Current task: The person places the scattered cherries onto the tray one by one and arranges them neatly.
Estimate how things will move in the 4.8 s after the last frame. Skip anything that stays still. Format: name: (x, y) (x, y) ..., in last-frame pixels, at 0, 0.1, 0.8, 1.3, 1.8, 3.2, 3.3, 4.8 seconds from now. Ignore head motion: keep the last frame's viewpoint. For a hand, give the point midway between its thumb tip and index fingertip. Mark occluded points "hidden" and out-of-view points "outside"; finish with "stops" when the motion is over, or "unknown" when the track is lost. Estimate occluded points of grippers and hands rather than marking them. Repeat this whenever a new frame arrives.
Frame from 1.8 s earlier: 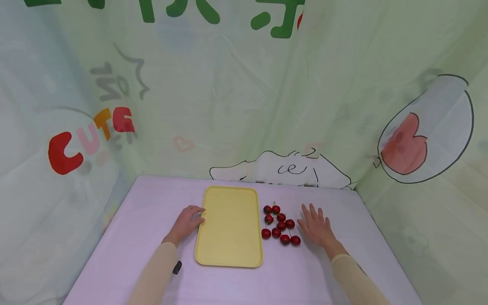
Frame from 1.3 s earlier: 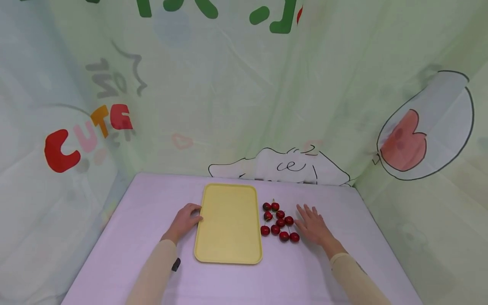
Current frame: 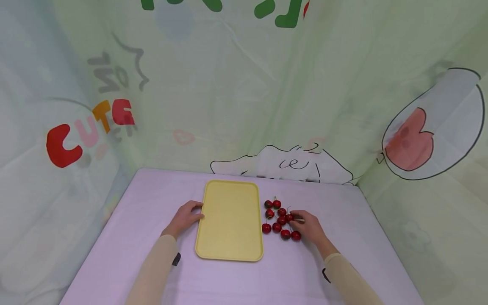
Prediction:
red cherry: (289, 218) (289, 218) (281, 198) (252, 190) (228, 192) (217, 191) stops
right hand: (302, 216) (302, 216) (292, 196) (264, 188) (239, 189) (231, 187) (233, 187) (307, 217)

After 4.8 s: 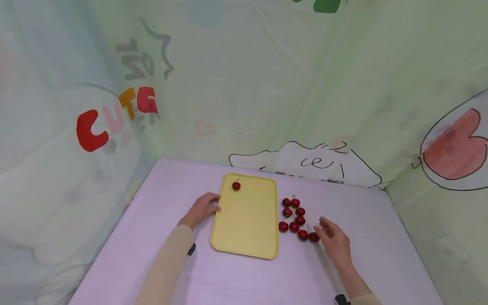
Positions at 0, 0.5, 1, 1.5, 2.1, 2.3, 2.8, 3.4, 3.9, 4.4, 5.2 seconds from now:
red cherry: (314, 237) (314, 237) (314, 237) (315, 232) (306, 212) (299, 205) (283, 196) (263, 193) (257, 192) (253, 188) (251, 188)
right hand: (329, 221) (326, 233) (326, 233) (328, 229) (318, 208) (310, 202) (297, 193) (276, 191) (269, 190) (265, 186) (276, 185)

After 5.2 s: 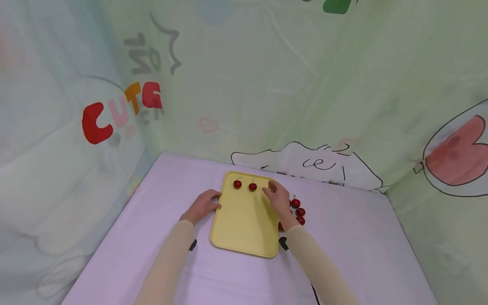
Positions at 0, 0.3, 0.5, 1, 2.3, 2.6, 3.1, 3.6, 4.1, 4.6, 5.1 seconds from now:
red cherry: (302, 235) (302, 235) (302, 235) (302, 235) (302, 234) (302, 234) (302, 234) (303, 228) (303, 216) (295, 197) (282, 187)
right hand: (277, 185) (290, 190) (299, 196) (319, 216) (313, 229) (313, 230) (313, 231) (313, 226) (315, 213) (307, 193) (294, 185)

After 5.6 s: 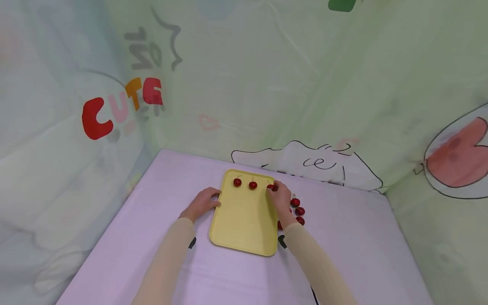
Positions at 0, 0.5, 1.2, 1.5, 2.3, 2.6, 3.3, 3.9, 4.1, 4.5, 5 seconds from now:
right hand: (282, 185) (280, 186) (283, 184) (291, 190) (316, 214) (316, 220) stops

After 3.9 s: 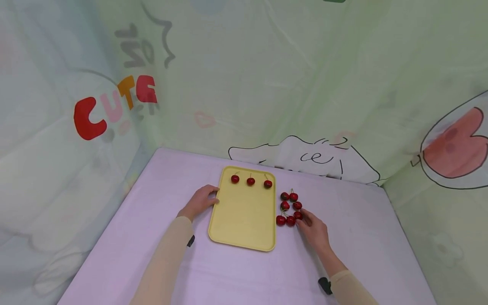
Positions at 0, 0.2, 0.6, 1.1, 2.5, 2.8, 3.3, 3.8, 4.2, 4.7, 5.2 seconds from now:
red cherry: (298, 215) (298, 215) (299, 215) (298, 217) (269, 189) (251, 188) (239, 188) (234, 190) (232, 193) stops
right hand: (310, 214) (310, 214) (311, 214) (311, 215) (281, 188) (264, 187) (252, 187) (246, 189) (243, 191) (242, 192) (256, 187)

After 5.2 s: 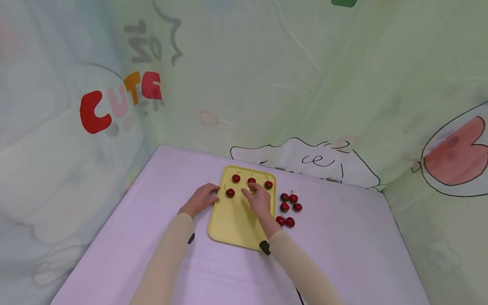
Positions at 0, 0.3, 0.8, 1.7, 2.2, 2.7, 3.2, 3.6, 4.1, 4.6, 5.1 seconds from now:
red cherry: (290, 222) (290, 222) (290, 222) (290, 222) (290, 220) (291, 220) (292, 212) (276, 199) (256, 193) (249, 194) (248, 196)
right hand: (257, 187) (272, 188) (296, 198) (303, 216) (300, 217) (301, 217) (302, 209) (287, 197) (267, 190) (260, 192) (258, 193)

